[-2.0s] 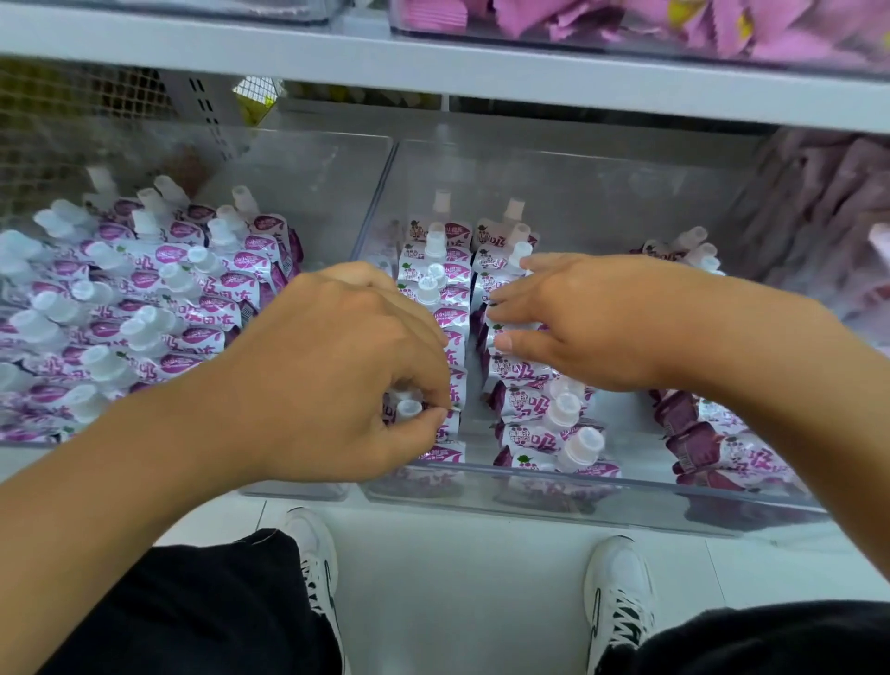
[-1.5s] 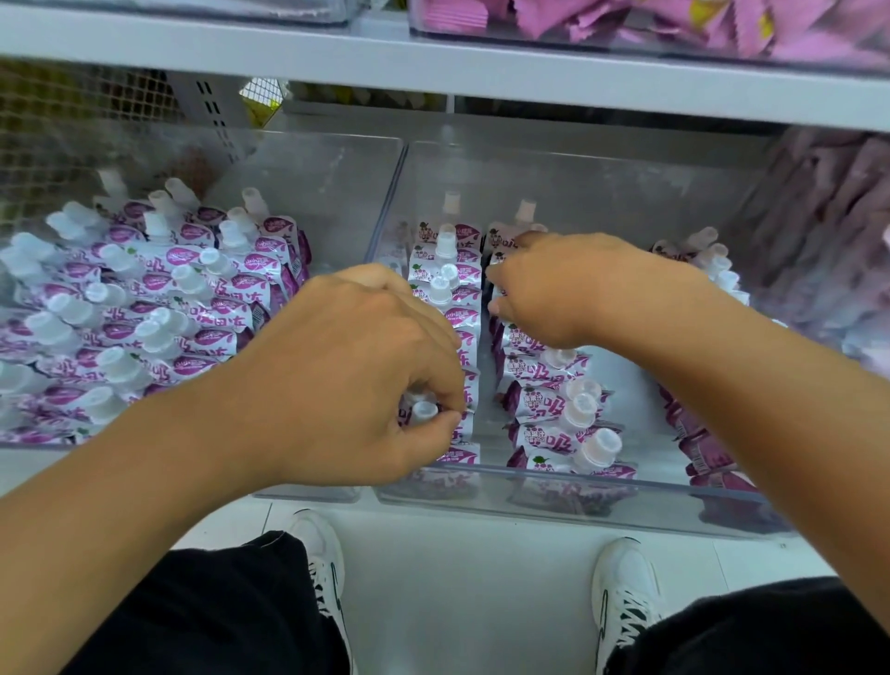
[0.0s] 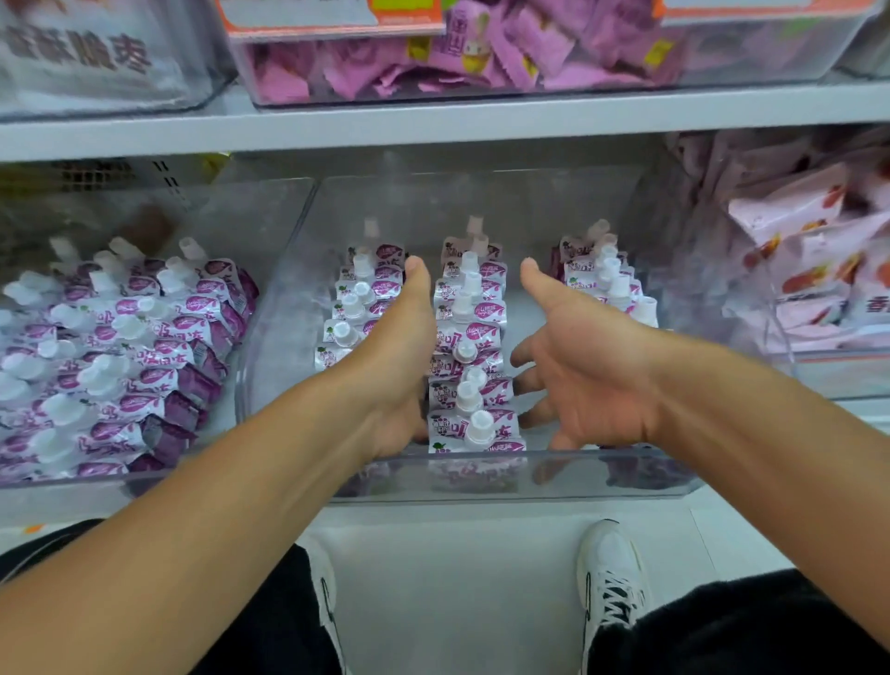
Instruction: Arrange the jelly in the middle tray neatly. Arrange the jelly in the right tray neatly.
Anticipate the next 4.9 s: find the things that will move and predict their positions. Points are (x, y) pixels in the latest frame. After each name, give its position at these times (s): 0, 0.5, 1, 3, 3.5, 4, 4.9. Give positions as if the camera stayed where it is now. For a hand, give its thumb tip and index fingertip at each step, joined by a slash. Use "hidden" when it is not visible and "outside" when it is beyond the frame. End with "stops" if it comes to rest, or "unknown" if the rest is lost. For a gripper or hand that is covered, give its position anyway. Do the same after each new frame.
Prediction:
row of purple jelly pouches: (470, 348) (477, 344) (483, 340) (498, 339) (498, 343) (499, 347) (292, 448)
row of purple jelly pouches: (355, 334) (355, 334) (355, 334) (355, 334) (355, 334) (355, 334) (373, 355)

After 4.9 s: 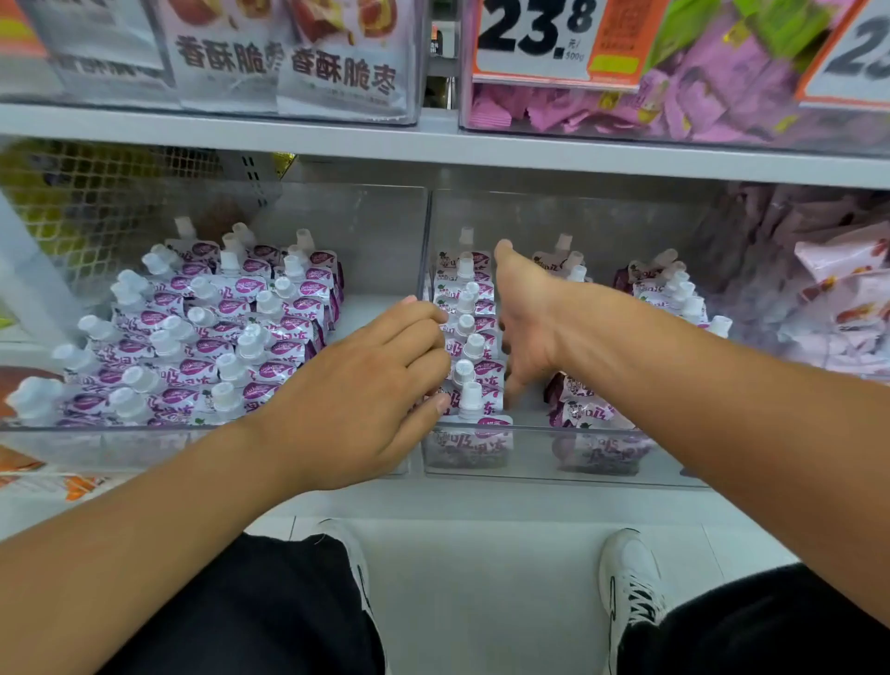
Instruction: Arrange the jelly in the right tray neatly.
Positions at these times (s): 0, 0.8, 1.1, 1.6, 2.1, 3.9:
row of purple jelly pouches: (469, 348) (469, 347) (450, 370) stops
row of purple jelly pouches: (285, 334) (285, 334) (285, 334) (285, 334) (278, 340) (335, 344)
left hand: (448, 395)/(427, 396) (447, 388)/(436, 385) (203, 312)/(178, 310) (154, 381)/(170, 364) (164, 402)/(156, 387) (264, 348)/(263, 354)
right hand: (491, 241)/(482, 314) (482, 217)/(484, 244) (327, 360)/(328, 343) (164, 399)/(178, 383) (209, 422)/(195, 418) (261, 290)/(292, 284)

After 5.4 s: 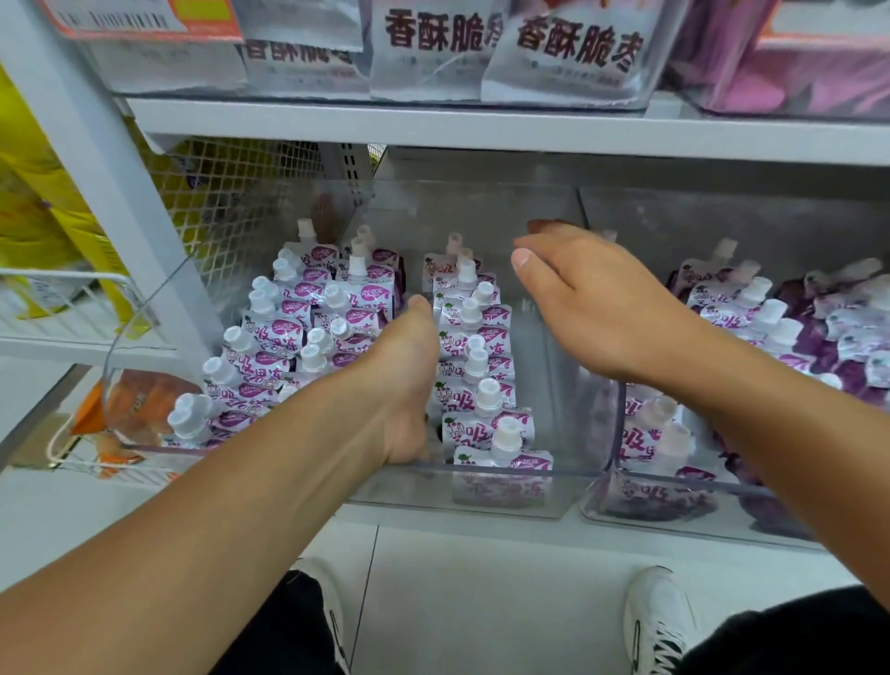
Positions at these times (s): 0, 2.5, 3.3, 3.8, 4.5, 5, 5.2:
row of purple jelly pouches: (476, 362) (526, 362) (521, 364) (529, 365) stops
row of purple jelly pouches: (345, 331) (345, 331) (345, 331) (345, 331) (328, 362) (358, 364) (365, 359)
left hand: (426, 299)/(434, 346) (444, 296)/(444, 364) (478, 232)/(501, 282) (288, 275)/(287, 288) (201, 412)/(205, 422) (256, 374)/(239, 402) (280, 352)/(234, 400)
right hand: (520, 243)/(549, 292) (552, 217)/(548, 258) (549, 218)/(539, 261) (470, 253)/(476, 224) (272, 444)/(242, 437) (302, 316)/(286, 321) (308, 335)/(298, 349)

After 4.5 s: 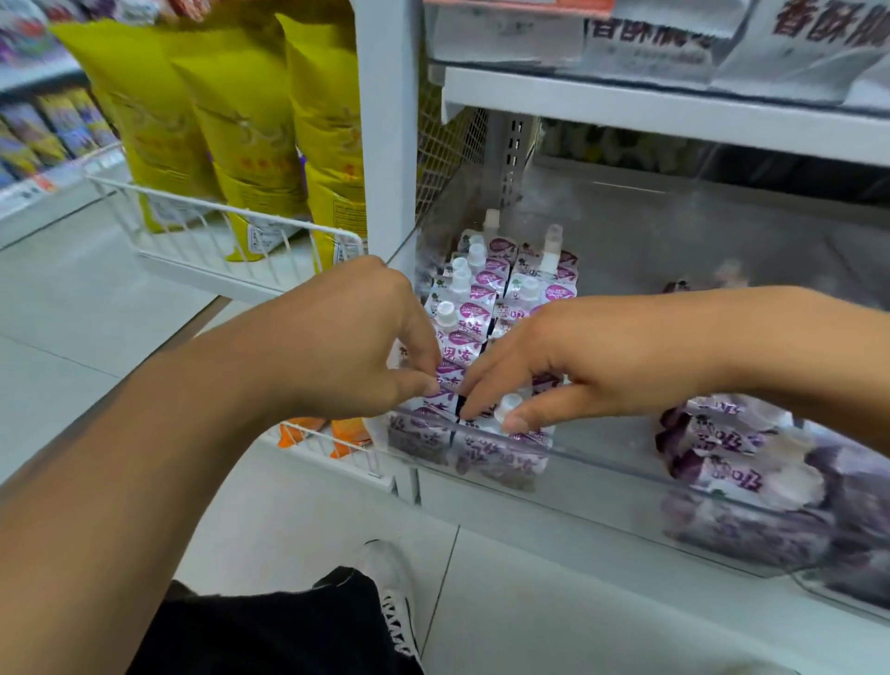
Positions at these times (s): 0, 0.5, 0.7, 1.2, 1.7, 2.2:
row of purple jelly pouches: (517, 355) (530, 363) (530, 359) (536, 358) (541, 357) (543, 357)
left hand: (448, 379)/(433, 389) (507, 352)/(476, 376) (506, 335)/(454, 374) (467, 317)/(445, 353) (530, 333)/(522, 366) (546, 311)/(506, 316)
right hand: (499, 425)/(456, 412) (529, 304)/(503, 306) (512, 324)/(490, 336) (528, 333)/(500, 354) (514, 275)/(505, 285) (522, 251)/(524, 262)

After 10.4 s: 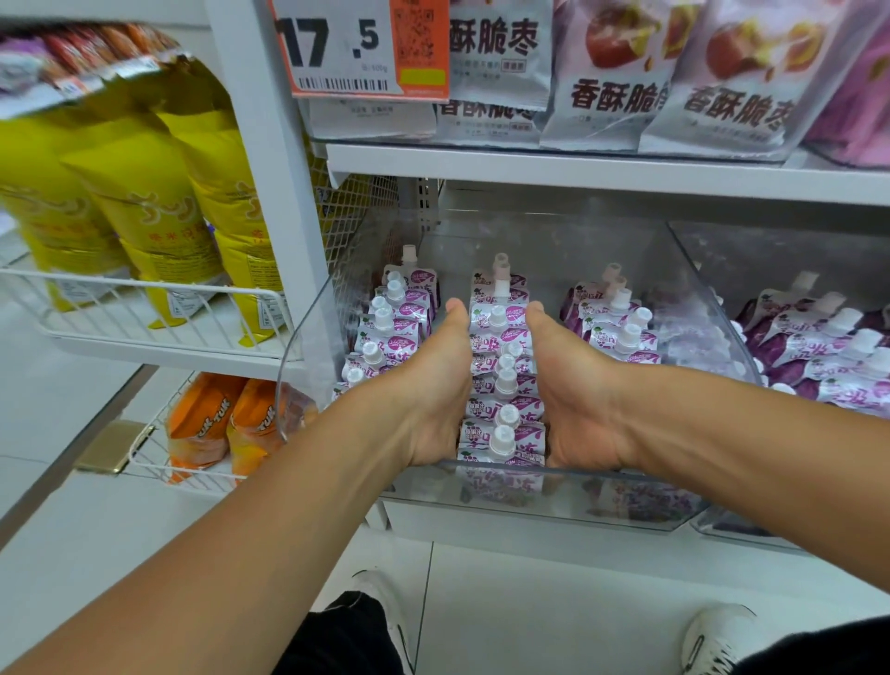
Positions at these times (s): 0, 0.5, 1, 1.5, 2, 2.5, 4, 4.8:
row of purple jelly pouches: (619, 341) (619, 341) (619, 341) (619, 341) (619, 341) (619, 341) (624, 301) (710, 348)
row of purple jelly pouches: hidden (493, 383) (493, 383) (493, 383) (493, 383) (493, 383) (517, 321) (584, 357)
row of purple jelly pouches: (387, 337) (387, 363) (389, 360) (383, 359) (380, 356) (380, 356) (434, 290) (487, 348)
clear plastic tray: (508, 369) (508, 369) (508, 369) (508, 369) (508, 369) (510, 369) (521, 313) (564, 340)

